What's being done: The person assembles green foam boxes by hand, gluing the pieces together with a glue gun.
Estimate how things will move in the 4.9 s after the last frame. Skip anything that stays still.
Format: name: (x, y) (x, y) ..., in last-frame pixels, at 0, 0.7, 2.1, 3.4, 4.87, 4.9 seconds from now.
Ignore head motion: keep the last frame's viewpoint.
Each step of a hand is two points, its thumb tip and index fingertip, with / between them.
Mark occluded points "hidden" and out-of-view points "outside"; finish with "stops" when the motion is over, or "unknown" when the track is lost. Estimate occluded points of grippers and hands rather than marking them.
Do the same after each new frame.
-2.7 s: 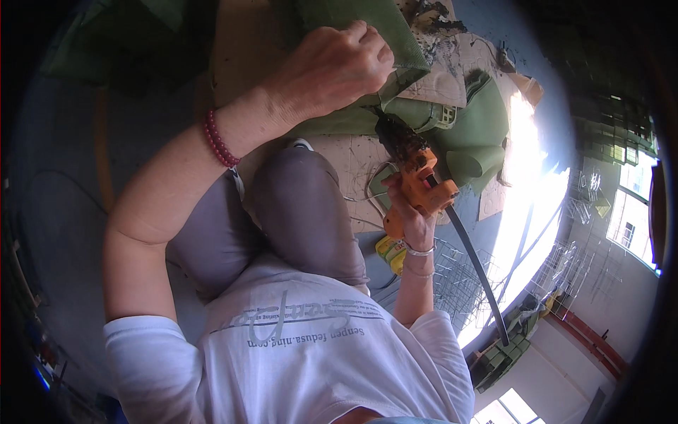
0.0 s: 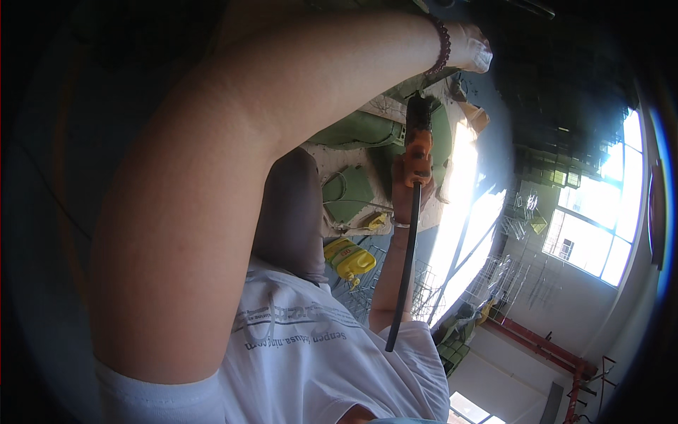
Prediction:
green foam box with wire frame: (424, 81) (407, 53) (362, 38) outside outside outside
orange glue gun: (418, 146) (403, 134) (405, 160) (423, 124) (404, 51) (404, 51)
left hand: (470, 56)/(468, 57) (458, 29)/(460, 28) (392, 17)/(413, 21) outside outside outside
right hand: (393, 155)/(412, 150) (381, 148)/(398, 140) (383, 170)/(384, 154) (413, 132)/(406, 118) (360, 13)/(359, 1) (361, 14)/(360, 1)

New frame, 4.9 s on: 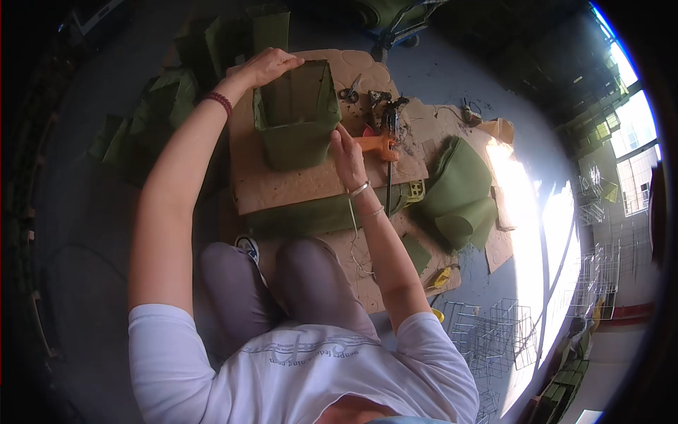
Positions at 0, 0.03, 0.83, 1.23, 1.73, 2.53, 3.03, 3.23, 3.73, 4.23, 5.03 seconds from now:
green foam box with wire frame: (296, 112) (295, 113) (300, 114) (302, 113) (299, 128) (299, 126) (287, 133) (284, 132) (281, 133) (278, 136) (277, 143)
left hand: (303, 63)/(293, 66) (303, 62)/(294, 64) (276, 144)/(279, 132) (282, 133)/(291, 120) (283, 137)/(279, 131) (295, 146)/(307, 135) (282, 165)/(290, 155) (294, 171)/(302, 159) (291, 168)/(293, 161) (293, 180)/(291, 172) (275, 195)/(276, 188)
right hand: (332, 132)/(333, 121) (333, 133)/(333, 121) (313, 164)/(303, 141) (306, 146)/(302, 125) (320, 125)/(314, 114) (346, 155)/(334, 133) (331, 161)/(318, 144) (331, 158)/(316, 144) (321, 167)/(310, 155) (308, 184)/(305, 174) (315, 197)/(305, 189)

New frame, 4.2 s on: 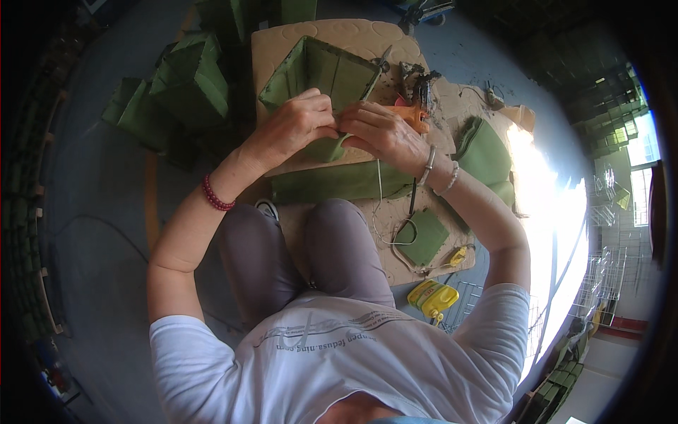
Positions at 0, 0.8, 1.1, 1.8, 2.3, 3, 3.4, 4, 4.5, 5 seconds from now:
green foam box with wire frame: (320, 91) (318, 99) (318, 99) (319, 100) (318, 102) (312, 116) (318, 126) (334, 142) stops
left hand: (333, 138)/(331, 129) (313, 151)/(315, 145) (317, 148)/(317, 141) (319, 149)/(318, 141) (317, 145)/(321, 133) (304, 164)/(308, 156) (310, 179)/(310, 173) (354, 202)/(358, 191) (365, 202)/(366, 195) (369, 201)/(369, 197)
right hand: (348, 143)/(347, 131) (355, 156)/(346, 147) (343, 161)/(342, 149) (348, 157)/(349, 147) (346, 153)/(342, 138) (328, 171)/(325, 159) (359, 188)/(359, 175) (393, 151)/(404, 160) (398, 159)/(413, 169) (397, 146)/(412, 156)

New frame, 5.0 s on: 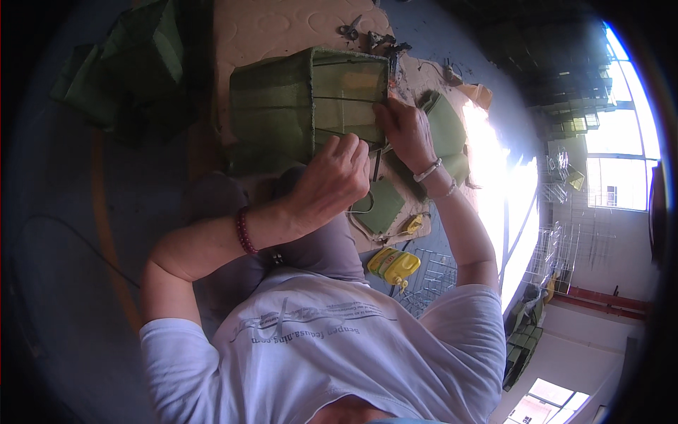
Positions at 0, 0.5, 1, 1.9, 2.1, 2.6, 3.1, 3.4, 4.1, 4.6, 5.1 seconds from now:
green foam box with wire frame: (312, 105) (311, 102) (310, 101) (307, 83) (307, 80) (310, 73) (312, 71) (313, 70) (297, 69) (292, 68) (293, 80)
right hand: (373, 113)/(387, 123) (376, 96)/(388, 106) (380, 121)/(391, 130) (375, 65)/(382, 76) (369, 59)/(383, 65) (356, 41)/(360, 35) (347, 36)/(350, 34) (335, 33)/(337, 29) (299, 26)/(301, 21) (285, 22)/(283, 17) (265, 32)/(256, 24)

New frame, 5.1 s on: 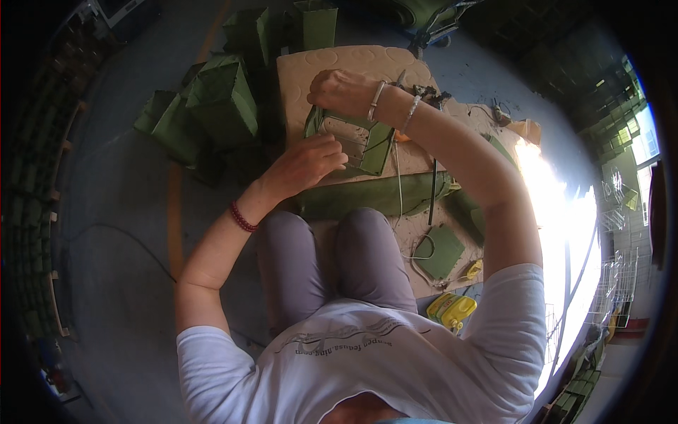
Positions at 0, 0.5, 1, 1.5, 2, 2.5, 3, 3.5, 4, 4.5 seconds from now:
green foam box with wire frame: (349, 138) (361, 123) (361, 126) (358, 130) (355, 131) (355, 131) (358, 131) stops
left hand: (338, 169)/(340, 162) (335, 112)/(316, 100) (336, 95)/(333, 91) (337, 90)/(334, 93) (337, 89)/(335, 92) (338, 89)/(335, 92) (338, 90)/(334, 94) (339, 87)/(336, 91) (342, 87)/(339, 91) (344, 84)/(340, 92)
right hand: (323, 98)/(315, 92) (381, 79)/(379, 76) (378, 86)/(379, 84) (360, 82)/(361, 76) (361, 80)/(360, 77) (356, 78)/(354, 75) (355, 77)/(351, 76) (380, 80)/(379, 79) (396, 86)/(389, 82) (398, 97)/(395, 92)

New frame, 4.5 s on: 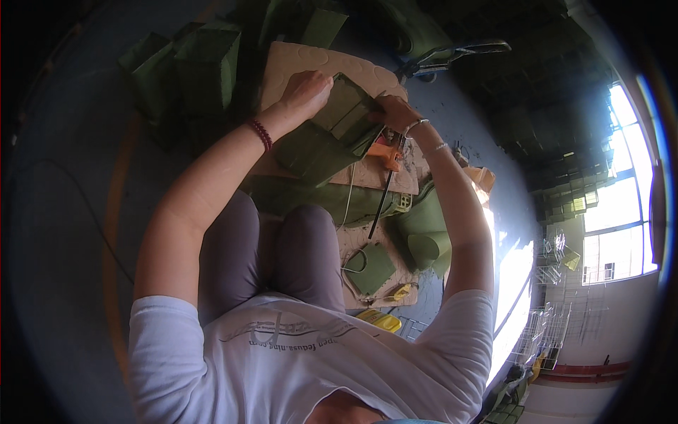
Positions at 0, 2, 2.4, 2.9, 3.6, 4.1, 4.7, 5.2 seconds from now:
green foam box with wire frame: (328, 129) (308, 113) (314, 111) (326, 111) (321, 110) (323, 117) (318, 134) (314, 134)
black-handled scissors: hidden hidden (392, 104) (381, 100) (403, 87) (440, 103) (392, 111) (392, 114)
left hand: (329, 82)/(322, 88) (326, 75)/(316, 70) (329, 64)/(322, 61) (332, 81)/(327, 79) (353, 106)/(358, 97) (358, 111)/(353, 111) (366, 136)/(368, 136) (356, 124)/(359, 125)
right hand: (372, 110)/(371, 105) (379, 255)/(377, 259) (391, 164)/(386, 167) (364, 102)/(366, 102) (401, 103)/(392, 97) (433, 127)/(425, 117) (373, 134)/(383, 120) (377, 137)/(386, 125)

